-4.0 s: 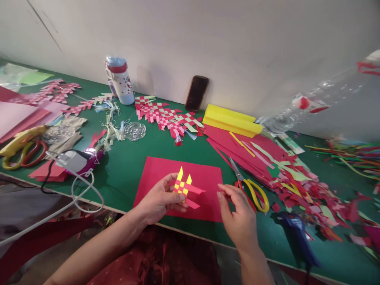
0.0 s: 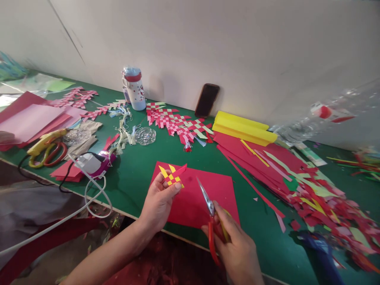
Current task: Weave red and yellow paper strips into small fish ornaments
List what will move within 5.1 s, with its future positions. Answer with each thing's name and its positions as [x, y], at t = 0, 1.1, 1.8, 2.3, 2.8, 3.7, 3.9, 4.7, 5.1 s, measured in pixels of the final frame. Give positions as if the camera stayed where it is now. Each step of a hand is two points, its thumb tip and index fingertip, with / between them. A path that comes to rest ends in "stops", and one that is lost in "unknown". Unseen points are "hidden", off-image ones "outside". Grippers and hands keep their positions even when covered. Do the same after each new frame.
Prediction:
red and yellow woven paper fish: [173, 177] [185, 201] [187, 191] [175, 175] [170, 138] [169, 143] stops
scissors with red and yellow handles: [214, 216] [294, 221] stops
left hand: [181, 183]/[173, 173] [179, 201]/[185, 206] [188, 193]/[178, 171] [174, 178]/[165, 162] [168, 142]/[164, 131] [154, 176]/[148, 188] [148, 182]/[152, 187] [162, 214]/[168, 189] [162, 214]/[168, 190]
right hand: [210, 224]/[212, 200] [209, 193]/[199, 191] [191, 191]/[189, 197] [192, 199]/[194, 211] [239, 178]/[236, 188] [254, 180]/[249, 189] [254, 184]/[257, 180] [226, 208]/[221, 195] [232, 203]/[226, 203]

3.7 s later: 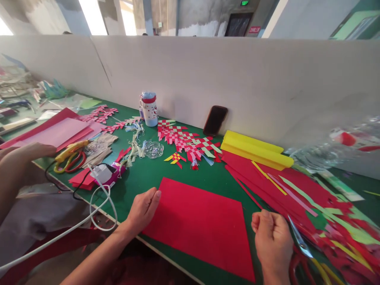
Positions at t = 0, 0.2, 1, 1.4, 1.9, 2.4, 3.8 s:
long red paper strip: [252, 198] [252, 198] [252, 198] [252, 198] [252, 198] [278, 215] [220, 227]
left hand: [159, 192]/[152, 205] [153, 198]/[155, 204] [163, 236]/[171, 208] [163, 236]/[171, 209] [157, 259]/[172, 217] [156, 251]/[171, 219] [198, 212]/[194, 216]
right hand: [265, 210]/[260, 220] [265, 215]/[270, 210] [234, 240]/[229, 223] [241, 235]/[235, 233] [309, 234]/[297, 223] [265, 216]/[270, 211] [255, 235]/[244, 231]

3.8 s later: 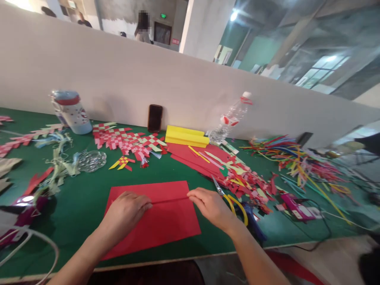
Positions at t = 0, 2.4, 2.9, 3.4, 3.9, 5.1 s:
scissors with red and yellow handles: [229, 201] [229, 201] [229, 201] [220, 196] [208, 176] [208, 176]
long red paper strip: [163, 202] [143, 210] [151, 207] stops
blue hot glue gun: [254, 223] [254, 223] [254, 223] [254, 223] [254, 223] [215, 218]
right hand: [192, 196]/[186, 197] [176, 192]/[177, 199] [203, 196]/[203, 187] [225, 205]/[225, 194] [213, 185]/[215, 179] [219, 233]/[220, 219]

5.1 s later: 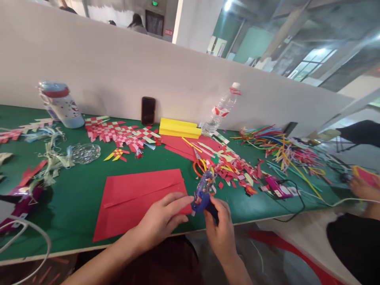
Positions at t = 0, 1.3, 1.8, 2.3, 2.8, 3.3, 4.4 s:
long red paper strip: [144, 194] [144, 194] [144, 194] [144, 194] [144, 187] [140, 184] [149, 180]
blue hot glue gun: [204, 196] [242, 194] [240, 185] [230, 185] stops
left hand: [185, 216]/[192, 198] [137, 207]/[142, 196] [114, 209]/[121, 198] [111, 207]/[117, 194] [113, 207]/[118, 195] [112, 202]/[115, 187] [143, 188]/[143, 182]
right hand: [208, 209]/[209, 198] [234, 204]/[233, 196] [239, 193]/[244, 180] unknown

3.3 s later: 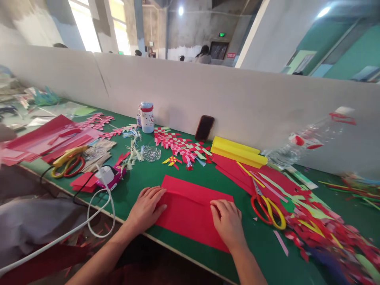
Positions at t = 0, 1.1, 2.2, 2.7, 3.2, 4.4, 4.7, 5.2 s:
long red paper strip: [189, 198] [199, 198] hidden hidden hidden hidden hidden hidden
left hand: [163, 204]/[167, 191] [191, 203]/[192, 197] [148, 163]/[136, 149] [178, 213]/[181, 195] [185, 229]/[186, 198] [172, 208]/[176, 188] [166, 172]/[153, 150] [167, 172]/[163, 151]

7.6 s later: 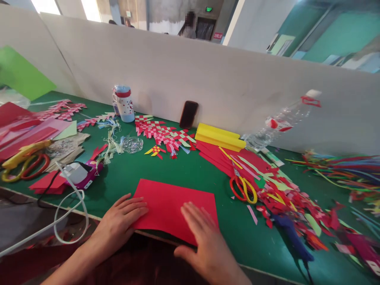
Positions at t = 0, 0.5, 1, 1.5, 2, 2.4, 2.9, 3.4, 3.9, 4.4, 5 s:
red paper sheet: [176, 208] [216, 186] [200, 186] [196, 188] stops
light green paper sheet: [25, 74] [25, 74] [25, 74] [77, 149] [150, 141] [200, 168] [201, 169] [191, 165] [189, 165] [190, 166] [190, 171]
left hand: [132, 217]/[149, 211] [143, 186]/[143, 191] [141, 178]/[146, 170] [143, 190]/[149, 186] [146, 191]/[154, 187] [167, 191]/[171, 184] [161, 200]/[166, 191] [156, 199]/[162, 185] [157, 202]/[162, 193] [157, 203]/[161, 195] [157, 203]/[160, 198]
right hand: [189, 231]/[185, 206] [229, 208]/[218, 192] [198, 205]/[197, 191] [119, 160]/[115, 157] [194, 186]/[190, 180] [211, 221]/[204, 213] [209, 222]/[200, 217] [205, 217]/[196, 213] [205, 218]/[197, 214] [212, 221]/[211, 220] [205, 229]/[198, 222]

